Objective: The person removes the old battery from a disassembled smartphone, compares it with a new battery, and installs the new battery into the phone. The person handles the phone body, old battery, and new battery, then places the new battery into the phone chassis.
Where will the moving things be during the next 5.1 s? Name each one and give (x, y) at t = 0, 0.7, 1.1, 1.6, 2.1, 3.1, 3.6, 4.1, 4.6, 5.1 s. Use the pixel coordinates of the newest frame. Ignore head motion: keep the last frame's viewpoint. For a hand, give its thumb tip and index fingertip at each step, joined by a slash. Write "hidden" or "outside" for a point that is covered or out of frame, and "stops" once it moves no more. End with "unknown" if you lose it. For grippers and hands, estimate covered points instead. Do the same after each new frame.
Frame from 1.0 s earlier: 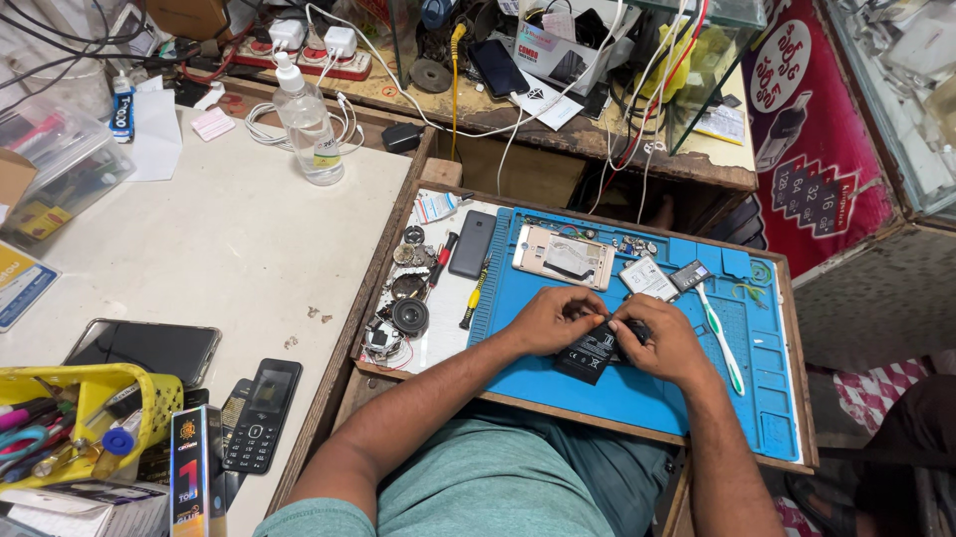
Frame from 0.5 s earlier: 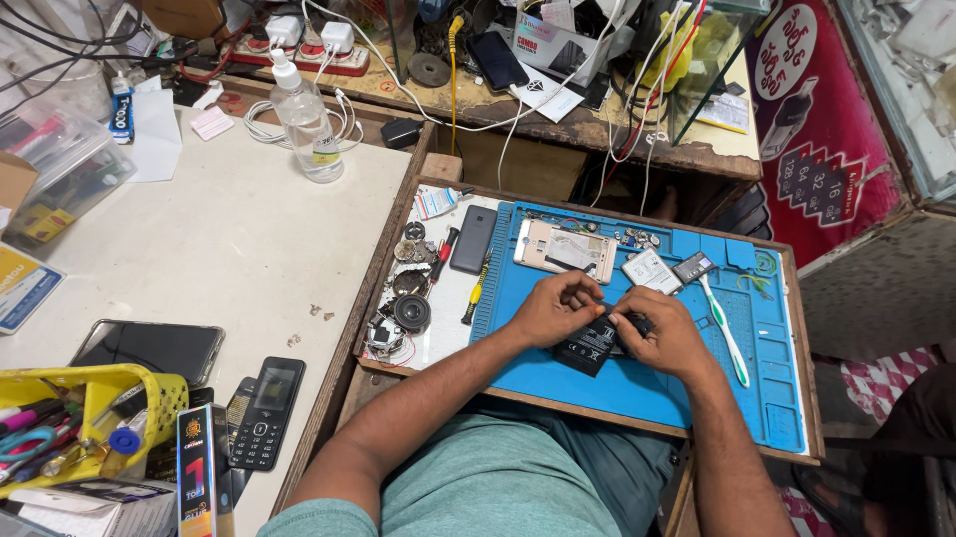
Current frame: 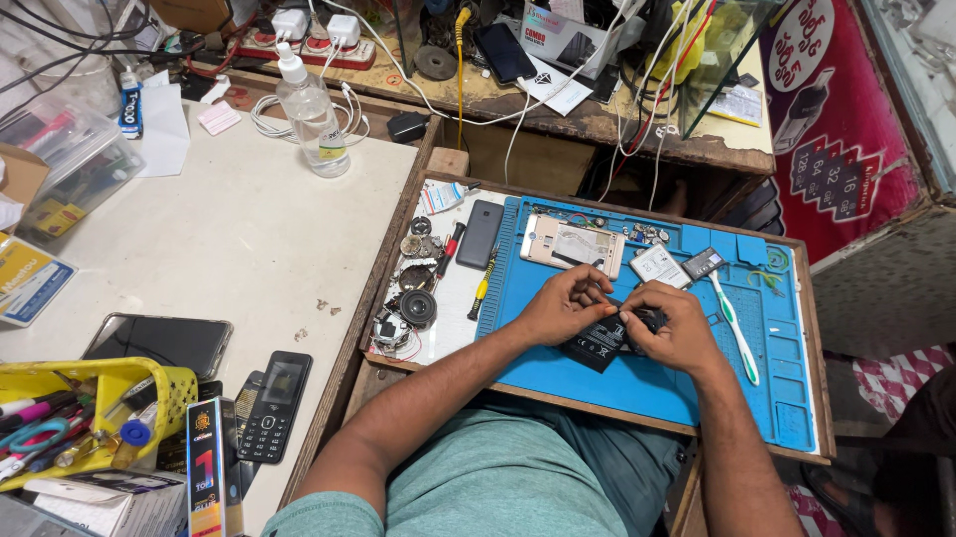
left hand: (618, 310)/(615, 290) (620, 323)/(615, 304) (620, 326)/(616, 312) (621, 326)/(614, 312) (622, 329)/(617, 312) (620, 336)/(607, 316) (618, 336)/(604, 318) (621, 333)/(605, 313) (611, 323)/(601, 305) (606, 320)/(601, 301)
right hand: (623, 318)/(625, 311) (623, 313)/(625, 308) (622, 313)/(621, 310) (620, 308)/(620, 310) (622, 308)/(623, 312) (620, 310)/(618, 307) (619, 311)/(616, 311) (613, 306)/(611, 308) (634, 287)/(633, 298) (632, 289)/(628, 297)

